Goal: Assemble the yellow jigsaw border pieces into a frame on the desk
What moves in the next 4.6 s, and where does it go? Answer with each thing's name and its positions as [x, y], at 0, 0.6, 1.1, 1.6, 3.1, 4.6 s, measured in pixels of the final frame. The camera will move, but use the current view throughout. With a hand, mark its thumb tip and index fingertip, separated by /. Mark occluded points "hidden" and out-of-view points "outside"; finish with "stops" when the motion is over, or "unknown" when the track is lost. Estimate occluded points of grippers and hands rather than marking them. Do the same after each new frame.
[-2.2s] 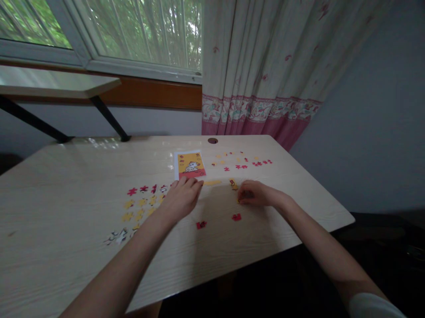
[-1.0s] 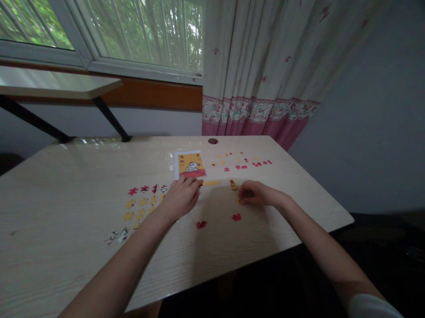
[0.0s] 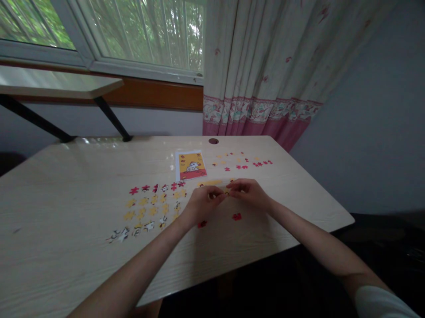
yellow puzzle piece with dark markings: [226, 193] [229, 199] [230, 194] [237, 189] stops
left hand: [223, 196]/[225, 197] [228, 198]/[227, 202] [227, 197]/[227, 202] [216, 196]/[220, 195] [227, 201]/[236, 194] [211, 195]/[216, 189]
right hand: [229, 194]/[226, 189] [231, 203]/[226, 198] [233, 199]/[234, 193] [240, 194]/[240, 189] [239, 193]/[237, 190] [238, 193]/[235, 190]

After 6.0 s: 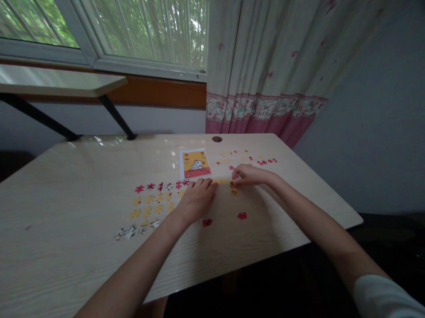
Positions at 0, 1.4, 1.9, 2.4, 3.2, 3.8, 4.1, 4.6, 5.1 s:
left hand: [213, 193]/[217, 186] [213, 193]/[217, 186] [213, 193]/[218, 187] [214, 193]/[219, 187] [200, 189]/[207, 186] [198, 187]/[204, 184] stops
right hand: [235, 186]/[233, 180] [230, 182]/[228, 181] [230, 182]/[227, 182] [231, 181]/[228, 180] [232, 186]/[228, 181] [233, 187]/[228, 179] [233, 187]/[228, 179] [236, 186]/[230, 177] [249, 183]/[245, 177]

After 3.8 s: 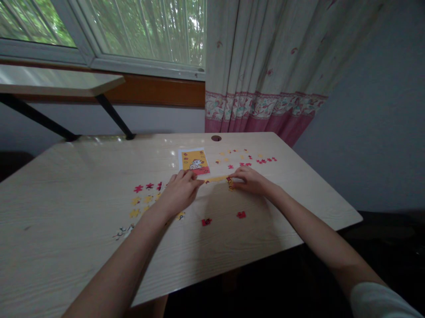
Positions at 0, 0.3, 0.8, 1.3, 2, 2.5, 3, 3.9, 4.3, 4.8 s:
yellow puzzle piece with dark markings: hidden hidden hidden hidden [252, 179] [252, 180] [234, 173] [220, 182] stops
left hand: [197, 187]/[204, 183] [198, 186]/[204, 183] [197, 186]/[204, 182] [197, 186]/[203, 182] [200, 185]/[199, 186] [199, 190]/[200, 188] [212, 188]/[216, 187] [219, 185]/[218, 189] [218, 185]/[218, 187] [217, 186]/[217, 181]
right hand: [232, 186]/[227, 178] [232, 186]/[227, 178] [236, 185]/[229, 176] [249, 182]/[244, 176] [255, 183]/[251, 180] [251, 182]/[253, 180] [235, 177]/[232, 171] [224, 188]/[222, 180] stops

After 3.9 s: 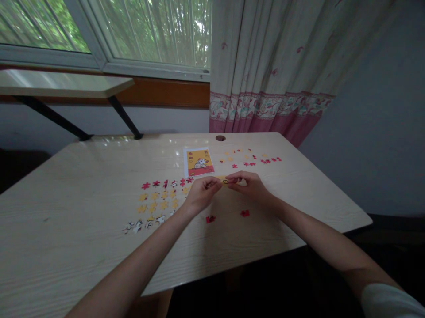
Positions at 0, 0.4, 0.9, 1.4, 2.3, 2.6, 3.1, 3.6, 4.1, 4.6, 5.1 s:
yellow puzzle piece with dark markings: [224, 181] [225, 180] [225, 180] [226, 179] [224, 180] [204, 191] [207, 195] [210, 194] stops
left hand: [223, 184]/[222, 188] [222, 184]/[222, 185] [221, 184]/[221, 180] [221, 184]/[222, 179] [219, 185]/[220, 181] [200, 193]/[201, 192] [204, 197]/[205, 194] [208, 195]/[210, 194] [209, 196]/[211, 195] [209, 195]/[211, 194] [202, 184]/[200, 180]
right hand: [228, 187]/[226, 179] [230, 184]/[227, 179] [230, 184]/[228, 179] [230, 184]/[227, 179] [229, 185]/[227, 179] [241, 172]/[239, 173] [246, 171]/[245, 172] [245, 173]/[244, 174] [243, 174]/[241, 174] [233, 185]/[229, 179] [234, 184]/[229, 179]

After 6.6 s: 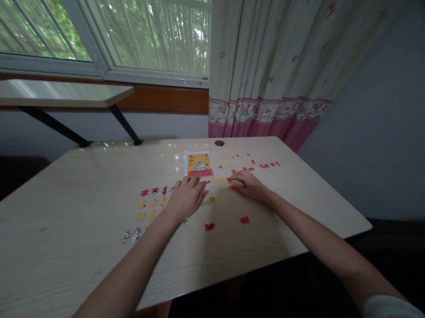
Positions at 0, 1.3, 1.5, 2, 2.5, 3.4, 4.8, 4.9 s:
left hand: [206, 191]/[206, 185] [206, 193]/[206, 188] [207, 197]/[209, 191] [209, 202]/[210, 198] [211, 202]/[212, 199] [208, 203]/[212, 198] stops
right hand: [231, 186]/[228, 181] [238, 180]/[234, 176] [248, 172]/[245, 172] [273, 162]/[272, 163] [272, 162]/[269, 160] [266, 161]/[262, 160] [251, 159]/[248, 159] [243, 161]/[239, 160]

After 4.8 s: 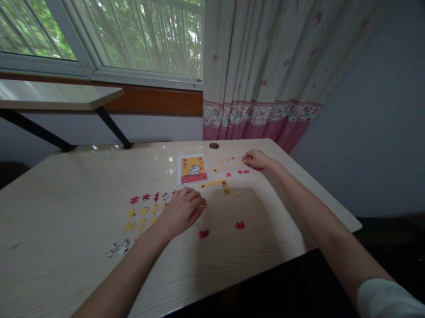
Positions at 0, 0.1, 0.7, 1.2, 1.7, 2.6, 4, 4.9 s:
plain yellow puzzle piece: [224, 168] [224, 168] [225, 167] [230, 180] [229, 190] [229, 195] [237, 198] [238, 198]
left hand: [202, 208]/[206, 204] [202, 208]/[206, 204] [204, 209]/[206, 203] [204, 208]/[206, 202] [204, 205]/[206, 200] [202, 198]/[200, 188] stops
right hand: [246, 162]/[243, 162] [237, 164]/[234, 163] [227, 169]/[225, 167] [231, 178]/[230, 177] [228, 190]/[230, 188] [230, 197]/[228, 195] [239, 199]/[237, 197] [247, 183]/[240, 184]

